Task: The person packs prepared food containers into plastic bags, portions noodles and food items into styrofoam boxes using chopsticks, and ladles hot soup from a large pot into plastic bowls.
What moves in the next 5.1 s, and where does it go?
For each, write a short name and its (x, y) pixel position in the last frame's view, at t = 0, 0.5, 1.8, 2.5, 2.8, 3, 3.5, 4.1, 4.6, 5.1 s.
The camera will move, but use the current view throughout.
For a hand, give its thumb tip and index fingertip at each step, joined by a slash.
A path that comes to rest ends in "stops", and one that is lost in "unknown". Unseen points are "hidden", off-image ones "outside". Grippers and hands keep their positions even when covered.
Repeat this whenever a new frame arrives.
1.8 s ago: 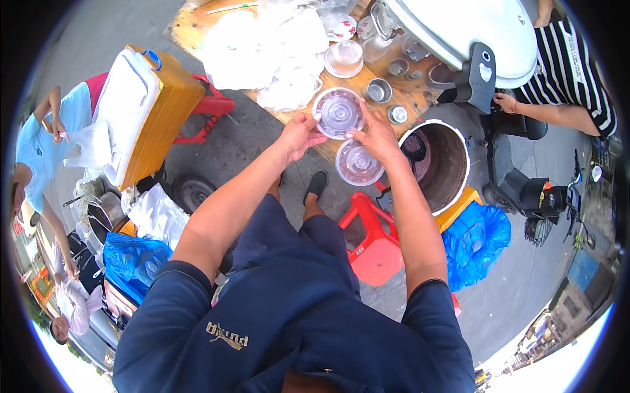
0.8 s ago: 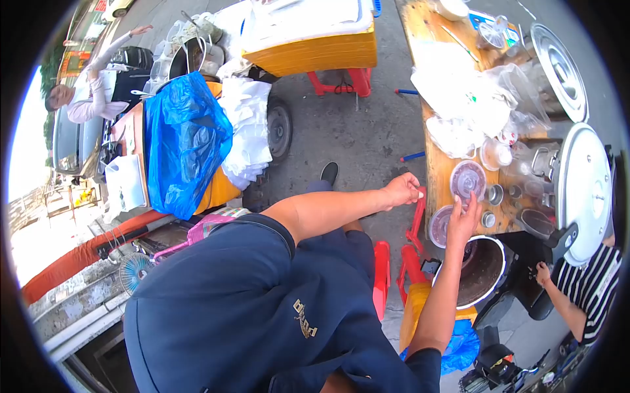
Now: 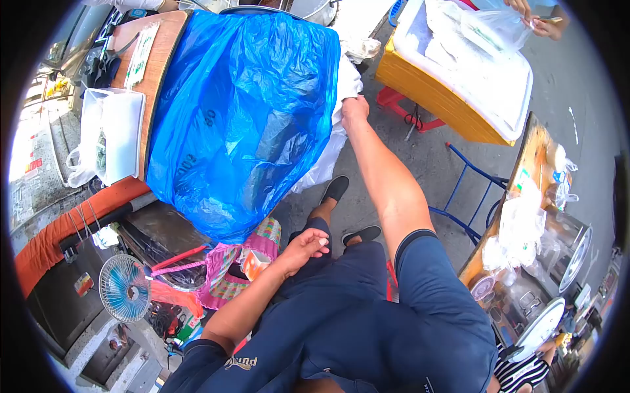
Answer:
clear plastic carrier bag: (346, 98) (427, 178) (424, 207) (419, 244) (429, 259) (435, 277) (453, 301) (454, 330) (464, 331) (469, 322)
left hand: (326, 239)/(329, 236) (413, 170)/(404, 150) (389, 189)/(379, 186) (224, 141)/(223, 128) (437, 255)/(443, 223) (441, 269)/(443, 259) (458, 291)/(455, 288) (459, 324)/(455, 323) (480, 321)/(478, 317) (486, 321)/(483, 319)
right hand: (346, 94)/(348, 91) (435, 193)/(438, 196) (454, 231)/(455, 232) (436, 243)/(436, 244) (436, 269)/(440, 267) (452, 291)/(458, 288) (458, 312)/(459, 310) (452, 329)/(449, 330) (459, 348)/(455, 345) (470, 321)/(463, 312)

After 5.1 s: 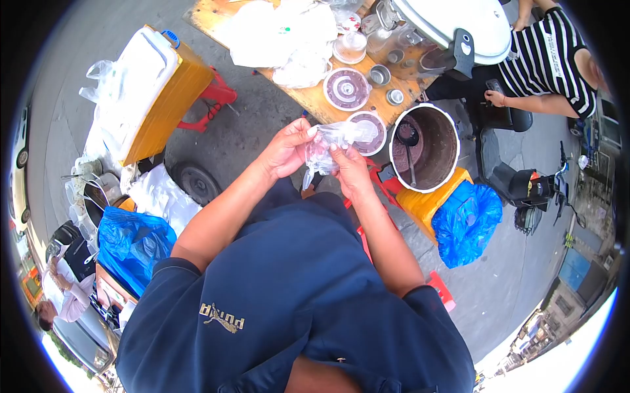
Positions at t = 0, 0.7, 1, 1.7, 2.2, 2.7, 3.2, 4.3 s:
lidded plastic bowl of purple porridge: (346, 88) (346, 88) (346, 88) (346, 88) (346, 88) (346, 88) (344, 82) (373, 134)
clear plastic carrier bag: (328, 147) (331, 153) (322, 153) (295, 112) (350, 133) (360, 141) (357, 136) (366, 138)
left hand: (315, 127)/(311, 131) (326, 137)/(330, 124) (291, 125)/(295, 125) (261, 91)/(268, 89) (341, 113)/(348, 113) (348, 128)/(351, 121) (338, 131)/(340, 125) (362, 114)/(363, 112)
right hand: (335, 142)/(341, 139) (347, 139)/(347, 135) (368, 148)/(361, 140) (354, 142)/(384, 109) (360, 147)/(399, 113) (349, 106)/(377, 82) (330, 94)/(361, 63) (393, 136)/(390, 138)

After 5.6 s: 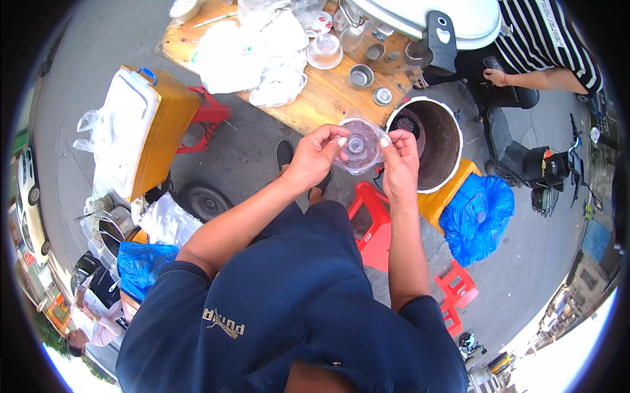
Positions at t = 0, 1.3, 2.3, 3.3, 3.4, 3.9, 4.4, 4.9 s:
lidded plastic bowl of purple porridge: (356, 144) (338, 122) stops
clear plastic carrier bag: (358, 146) (343, 121) stops
clear plastic carrier bag: hidden hidden (149, 260) (244, 201) (254, 209) (299, 222) (294, 192) (245, 124)
left hand: (346, 139)/(352, 132) (163, 297)/(160, 296) (138, 258)/(138, 262) (237, 199)/(231, 194) (255, 211)/(253, 209) (275, 190)/(271, 188) (253, 168)/(256, 166) (212, 112)/(214, 112)
right hand: (386, 138)/(394, 133) (189, 200)/(188, 191) (150, 258)/(151, 256) (239, 197)/(244, 183) (245, 194)/(248, 189) (314, 212)/(339, 173) (344, 180)/(348, 168) (370, 112)/(375, 98)

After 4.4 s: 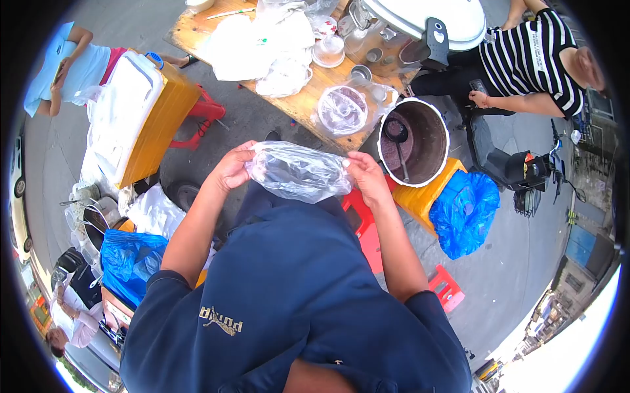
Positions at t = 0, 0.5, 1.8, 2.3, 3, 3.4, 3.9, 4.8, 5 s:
lidded plastic bowl of purple porridge: (343, 109) (340, 108) (354, 104) (334, 110) (336, 110) (342, 101) stops
clear plastic carrier bag: (348, 110) (343, 110) (358, 103) (337, 110) (338, 110) (344, 102) hidden hidden hidden
clear plastic carrier bag: (299, 171) (256, 106) (336, 122) (333, 104) (338, 106) (344, 96) (338, 91) stops
left hand: (261, 147)/(263, 145) (224, 91)/(226, 92) (318, 101)/(322, 103) (309, 93)/(308, 95) (320, 90)/(323, 91) (328, 85)/(332, 84) (274, 89)/(279, 85) (272, 68)/(277, 62) (261, 67)/(264, 66)
right hand: (347, 161)/(350, 153) (374, 99)/(378, 88) (386, 91)/(382, 83) (375, 100)/(385, 91) (374, 108)/(373, 107) (386, 105)/(383, 102) (304, 59)/(304, 57) (280, 79)/(289, 74) (274, 82)/(283, 77)

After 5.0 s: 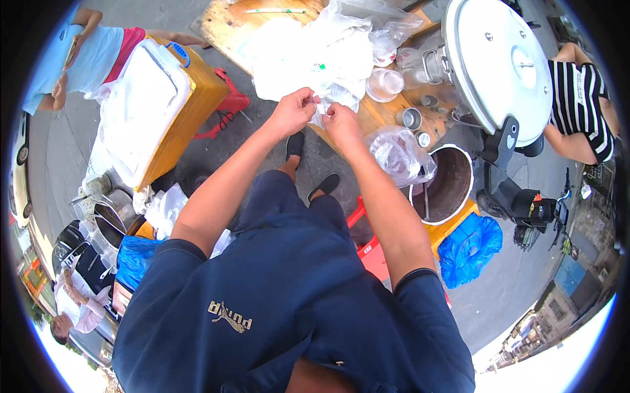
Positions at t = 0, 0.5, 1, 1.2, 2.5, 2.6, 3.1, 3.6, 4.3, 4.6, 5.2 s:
lidded plastic bowl of purple porridge: (396, 154) (396, 154) (396, 154) (396, 154) (396, 154) (396, 154) (396, 154) (396, 154) (392, 159) (395, 161) (393, 167)
clear plastic carrier bag: (401, 156) (401, 156) (401, 156) (401, 156) (401, 156) (401, 156) (406, 169) (400, 160) (396, 163) (398, 164) (395, 168)
clear plastic spoon: hidden hidden hidden hidden (422, 134) (431, 159) (411, 202) (380, 152) hidden hidden hidden
left hand: (317, 103)/(320, 101) (312, 111)/(313, 109) (309, 111)/(310, 110) (309, 111)/(310, 109) (329, 114)/(314, 115) (326, 114)/(314, 110) (383, 163)/(410, 154) (360, 165)/(371, 168) (379, 164)/(383, 161) (383, 167)/(388, 162) (412, 177)/(415, 166)
right hand: (326, 117)/(335, 111) (323, 114)/(332, 114) (325, 112)/(333, 115) (332, 110)/(335, 118) (419, 152)/(422, 151) (433, 174)/(435, 173) (417, 215)/(419, 213) (373, 164)/(377, 158) (403, 165)/(429, 160) (416, 167)/(416, 161) (413, 166)/(411, 154)

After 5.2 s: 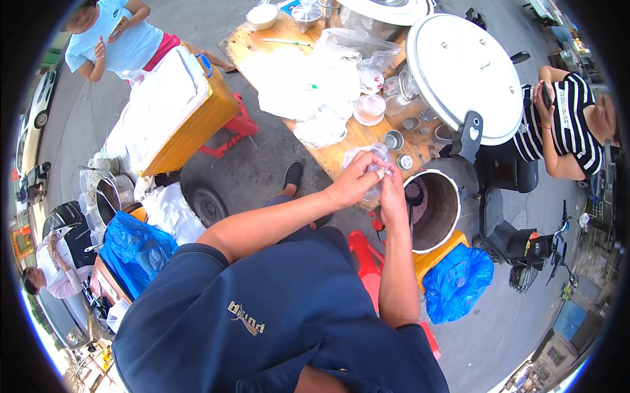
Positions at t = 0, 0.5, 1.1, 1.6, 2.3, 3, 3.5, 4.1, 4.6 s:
lidded plastic bowl of purple porridge: (368, 174) (365, 174) outside outside outside stops
clear plastic carrier bag: (368, 172) (366, 170) outside outside outside stops
bagged white styrofoam food boxes: (289, 88) (289, 88) (282, 90) (285, 98) (277, 75) (274, 19) (265, 24) (271, 24) outside
left hand: (379, 173)/(383, 164) (295, 78)/(281, 63) (308, 79)/(311, 71) (314, 85)/(310, 82) (288, 65)/(288, 59) outside outside outside outside
right hand: (384, 169)/(384, 160) (381, 160)/(384, 143) unknown

